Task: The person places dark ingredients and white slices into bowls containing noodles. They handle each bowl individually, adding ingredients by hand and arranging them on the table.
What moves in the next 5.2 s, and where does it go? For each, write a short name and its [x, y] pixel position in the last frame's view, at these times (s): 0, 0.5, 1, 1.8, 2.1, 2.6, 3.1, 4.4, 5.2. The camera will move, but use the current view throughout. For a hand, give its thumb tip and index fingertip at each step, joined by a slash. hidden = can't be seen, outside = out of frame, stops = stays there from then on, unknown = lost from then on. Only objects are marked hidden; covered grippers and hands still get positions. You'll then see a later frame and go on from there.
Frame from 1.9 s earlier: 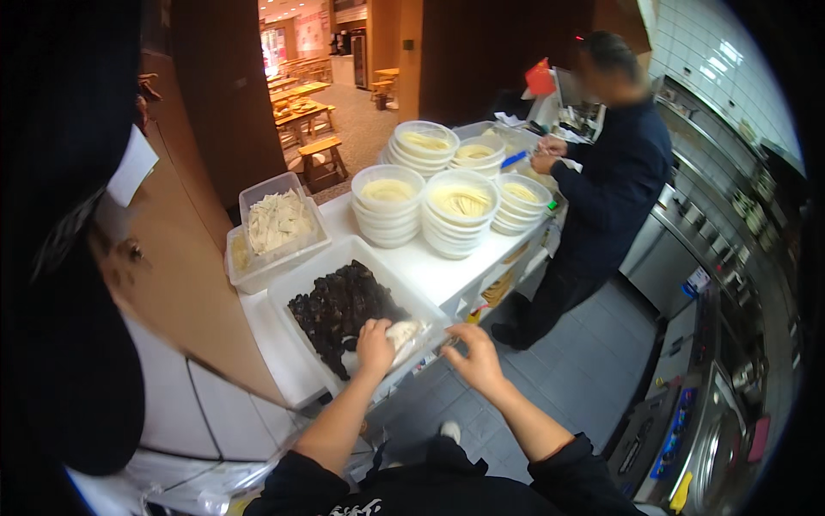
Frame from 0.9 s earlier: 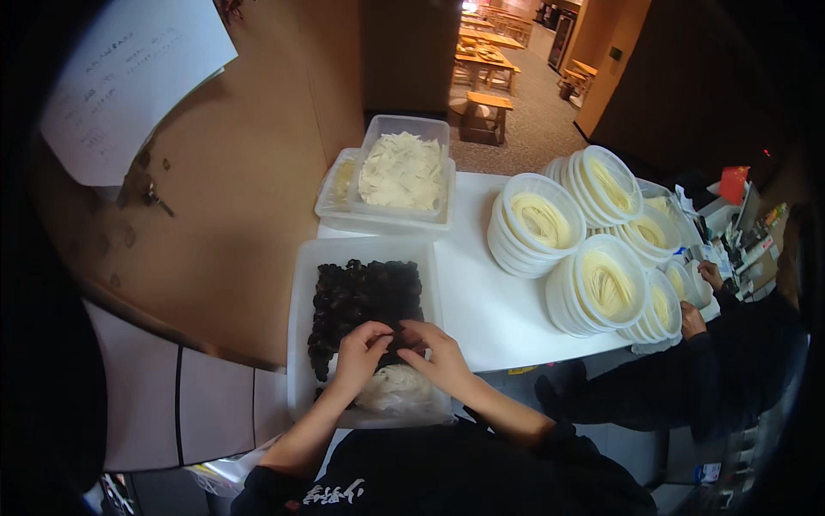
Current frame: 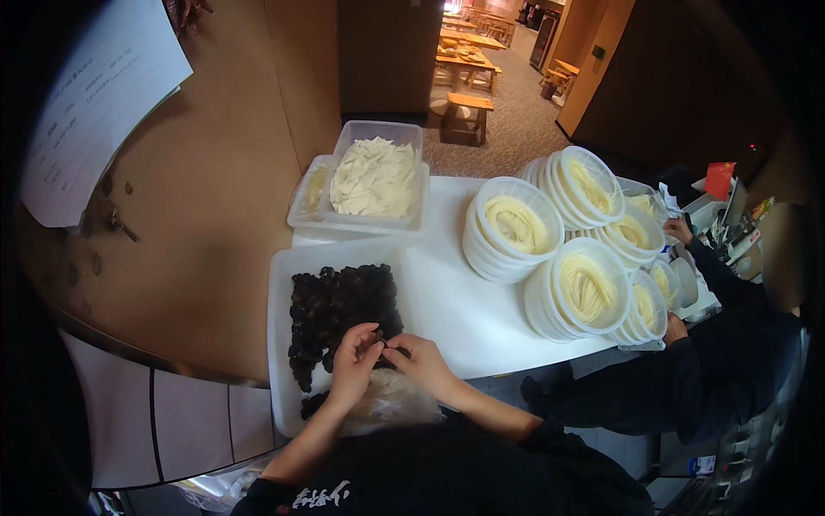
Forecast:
black fungus piece: [383, 341] [411, 346] [427, 341] [577, 286] [583, 270] stops
black fungus piece: hidden hidden hidden [337, 273] [426, 317] [421, 318] [439, 302] [449, 340] [396, 317]
left hand: [380, 344]/[379, 337] [400, 354]/[404, 345] [350, 272]/[347, 262] [344, 277]/[342, 258] [424, 327]/[422, 307] [417, 324]/[413, 312] [406, 326]/[399, 314] [342, 302]/[341, 294] [385, 320]/[379, 312]
right hand: [386, 350]/[386, 349] [409, 329]/[397, 329] [432, 323]/[420, 328] [586, 270]/[584, 264] [431, 327]/[426, 304] [426, 327]/[424, 314] [437, 304]/[433, 292] [454, 319]/[435, 317] [408, 327]/[409, 317]

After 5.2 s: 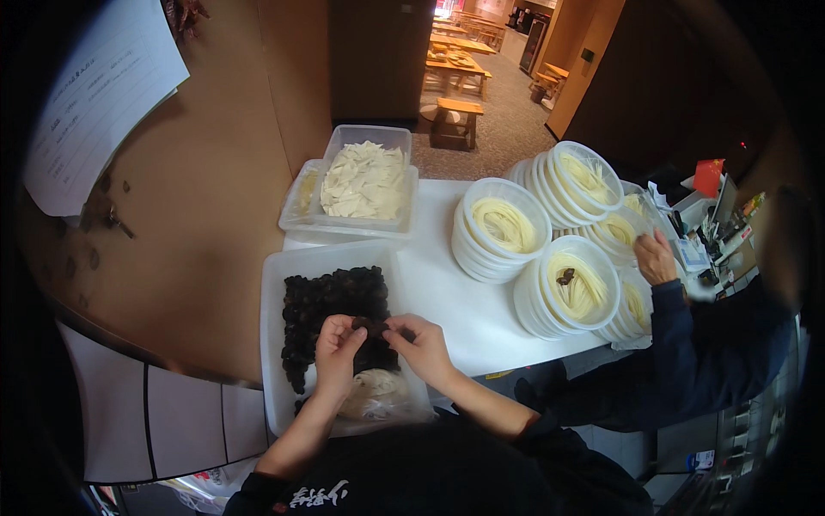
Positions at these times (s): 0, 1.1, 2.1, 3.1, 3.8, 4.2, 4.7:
translucent bowl of noodles: [504, 221] [504, 221] [504, 221] [504, 221] [499, 223] [474, 225] [464, 341]
translucent bowl of noodles: [576, 284] [576, 284] [576, 284] [576, 284] [574, 285] [574, 281] [487, 337]
black fungus piece: [566, 276] [566, 276] [566, 276] [566, 276] [566, 276] [567, 275] [469, 333]
black fungus piece: [375, 328] [395, 340] [499, 223] [499, 223] [496, 224] [471, 223] hidden
black fungus piece: hidden hidden [353, 336] [441, 324] hidden hidden hidden
left hand: [364, 330]/[357, 322] [381, 346]/[376, 339] [359, 337]/[355, 328] [403, 354]/[398, 348] [461, 219]/[449, 223] [420, 217]/[418, 219] [441, 305]/[439, 303]
right hand: [386, 337]/[387, 327] [385, 347]/[386, 339] [534, 203]/[538, 193] [425, 328]/[423, 322] [608, 312]/[611, 324] [604, 301]/[600, 310] [525, 354]/[517, 361]

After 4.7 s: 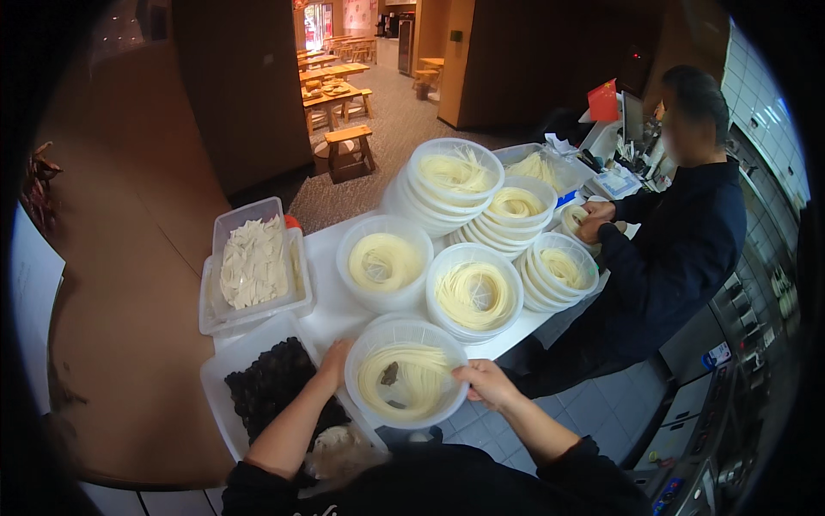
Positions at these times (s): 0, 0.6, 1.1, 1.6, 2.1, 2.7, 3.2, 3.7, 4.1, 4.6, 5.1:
translucent bowl of noodles: [406, 373] [398, 357] stops
black fungus piece: [389, 374] [389, 353] stops
black fungus piece: hidden [493, 312] [476, 293] stops
black fungus piece: hidden hidden [296, 405] [319, 409] [314, 411] [325, 413] [330, 401] [311, 411] [367, 264] [369, 258] [369, 258]
left hand: [363, 352]/[362, 350] [295, 414]/[292, 401] [310, 413]/[288, 394] [321, 419]/[317, 413] [323, 425]/[306, 409] [315, 423]/[313, 416] [288, 411]/[296, 407] [299, 411]/[301, 407] [294, 417]/[281, 400] [279, 416]/[279, 416] [289, 409]/[283, 398]
right hand: [455, 371]/[452, 380] [478, 314]/[482, 321] [362, 385]/[353, 367] [326, 412]/[326, 409] [329, 395]/[322, 392] [321, 420]/[322, 413] [329, 383]/[320, 393] [314, 416]/[313, 410] [371, 264]/[370, 262] [349, 297]/[347, 286] [308, 407]/[299, 388]

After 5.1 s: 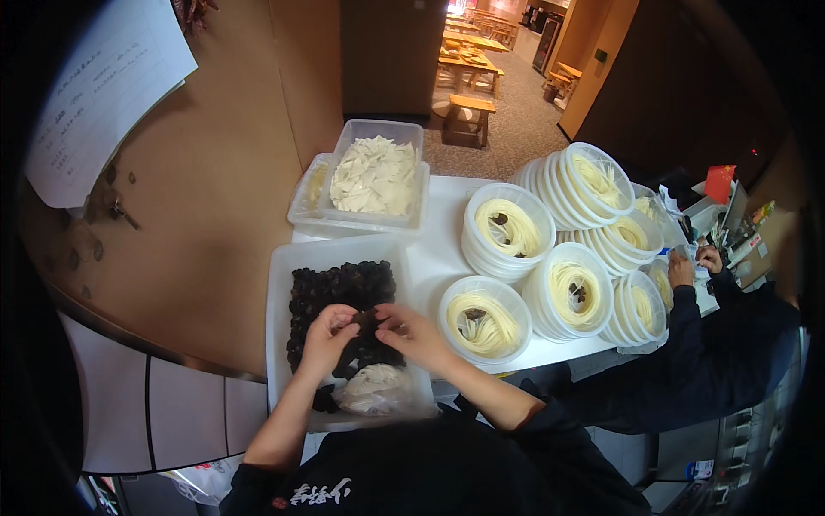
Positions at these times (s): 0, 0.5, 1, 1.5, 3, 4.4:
black fungus piece: [365, 319] [350, 331] [375, 331] [385, 344] [401, 326] [604, 174]
left hand: [354, 327]/[353, 315] [351, 341]/[354, 319] [369, 339]/[370, 324] [377, 344]/[376, 339] [369, 346]/[364, 335] [364, 342]/[365, 339]
right hand: [381, 333]/[379, 310] [515, 238]/[518, 234] [386, 338]/[382, 325] [389, 348]/[386, 337] [401, 318]/[401, 315] [612, 160]/[607, 164]

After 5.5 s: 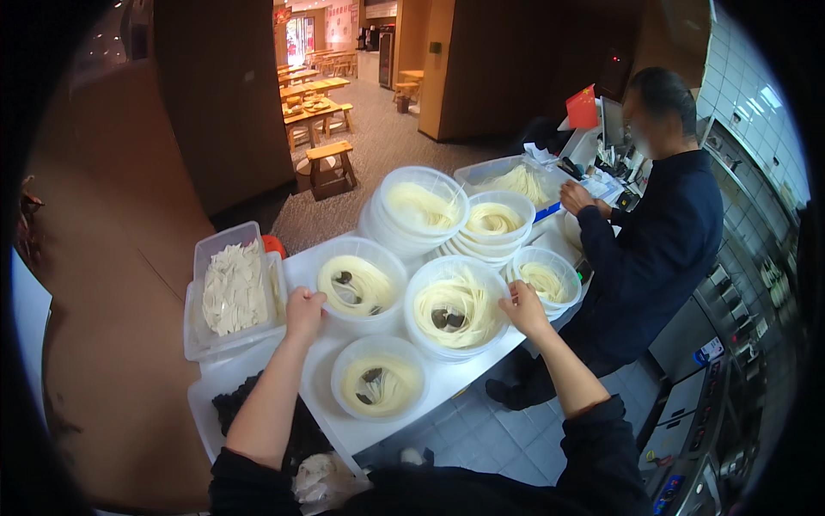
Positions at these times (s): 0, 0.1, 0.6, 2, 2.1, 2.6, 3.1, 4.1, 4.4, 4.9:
translucent bowl of noodles: [360, 280] [337, 292] [382, 379] hidden hidden hidden hidden hidden hidden hidden
translucent bowl of noodles: [455, 306] [457, 305] [467, 282] [356, 375] stops
black fungus piece: [343, 277] [327, 283] [375, 377] hidden hidden hidden hidden hidden hidden hidden
black fungus piece: [447, 319] [447, 317] [448, 287] [343, 378] stops
black fungus piece: hidden hidden hidden hidden hidden [289, 446] [288, 447] [282, 447] [284, 425] [329, 421]
left hand: [320, 299]/[317, 304] [294, 314]/[292, 316] [344, 394]/[339, 397] [292, 438]/[290, 433] [284, 435]/[282, 433] [285, 449]/[282, 442] [286, 450]/[284, 446] [276, 451]/[272, 447] [271, 460]/[265, 458] [276, 429]/[269, 413]
right hand: [500, 301]/[507, 295] [497, 304]/[501, 299] [513, 294]/[504, 289] [406, 387]/[414, 397] [410, 400]/[414, 409] [299, 448]/[286, 438] [295, 447]/[293, 441] [282, 452]/[278, 443] [281, 424]/[278, 421] [325, 403]/[320, 408]

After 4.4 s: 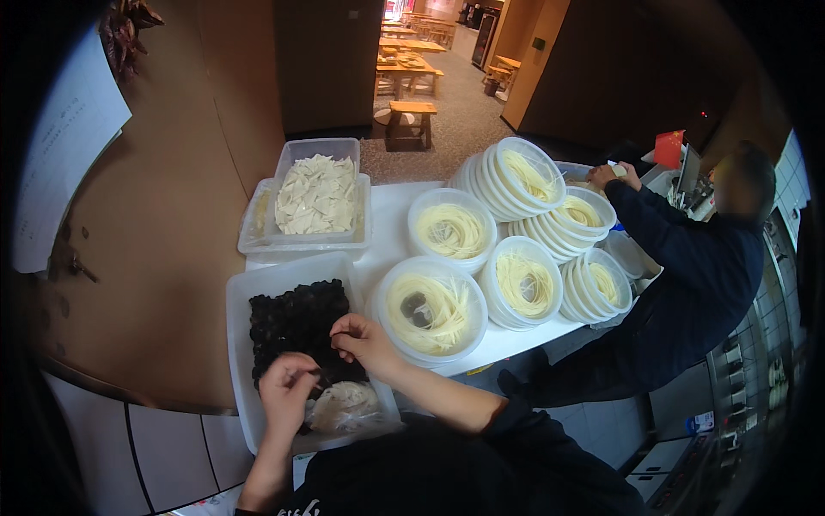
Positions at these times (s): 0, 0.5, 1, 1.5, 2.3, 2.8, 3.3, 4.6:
black fungus piece: [340, 338] [404, 341] [528, 290] stops
black fungus piece: hidden hidden hidden [315, 344] [326, 351] [316, 355] [321, 339] [336, 365]
left hand: [312, 373]/[309, 368] [328, 341]/[326, 323] [308, 352]/[307, 352] [308, 348]/[307, 340] [328, 363]/[314, 347] [317, 366]/[301, 347] [312, 340]/[308, 332] [324, 366]/[322, 359]
right hand: [333, 337]/[330, 334] [402, 323]/[393, 328] [536, 261]/[532, 265] [347, 347]/[338, 327] [331, 360]/[328, 346] [333, 344]/[333, 337] [346, 325]/[335, 336] [335, 374]/[336, 360]

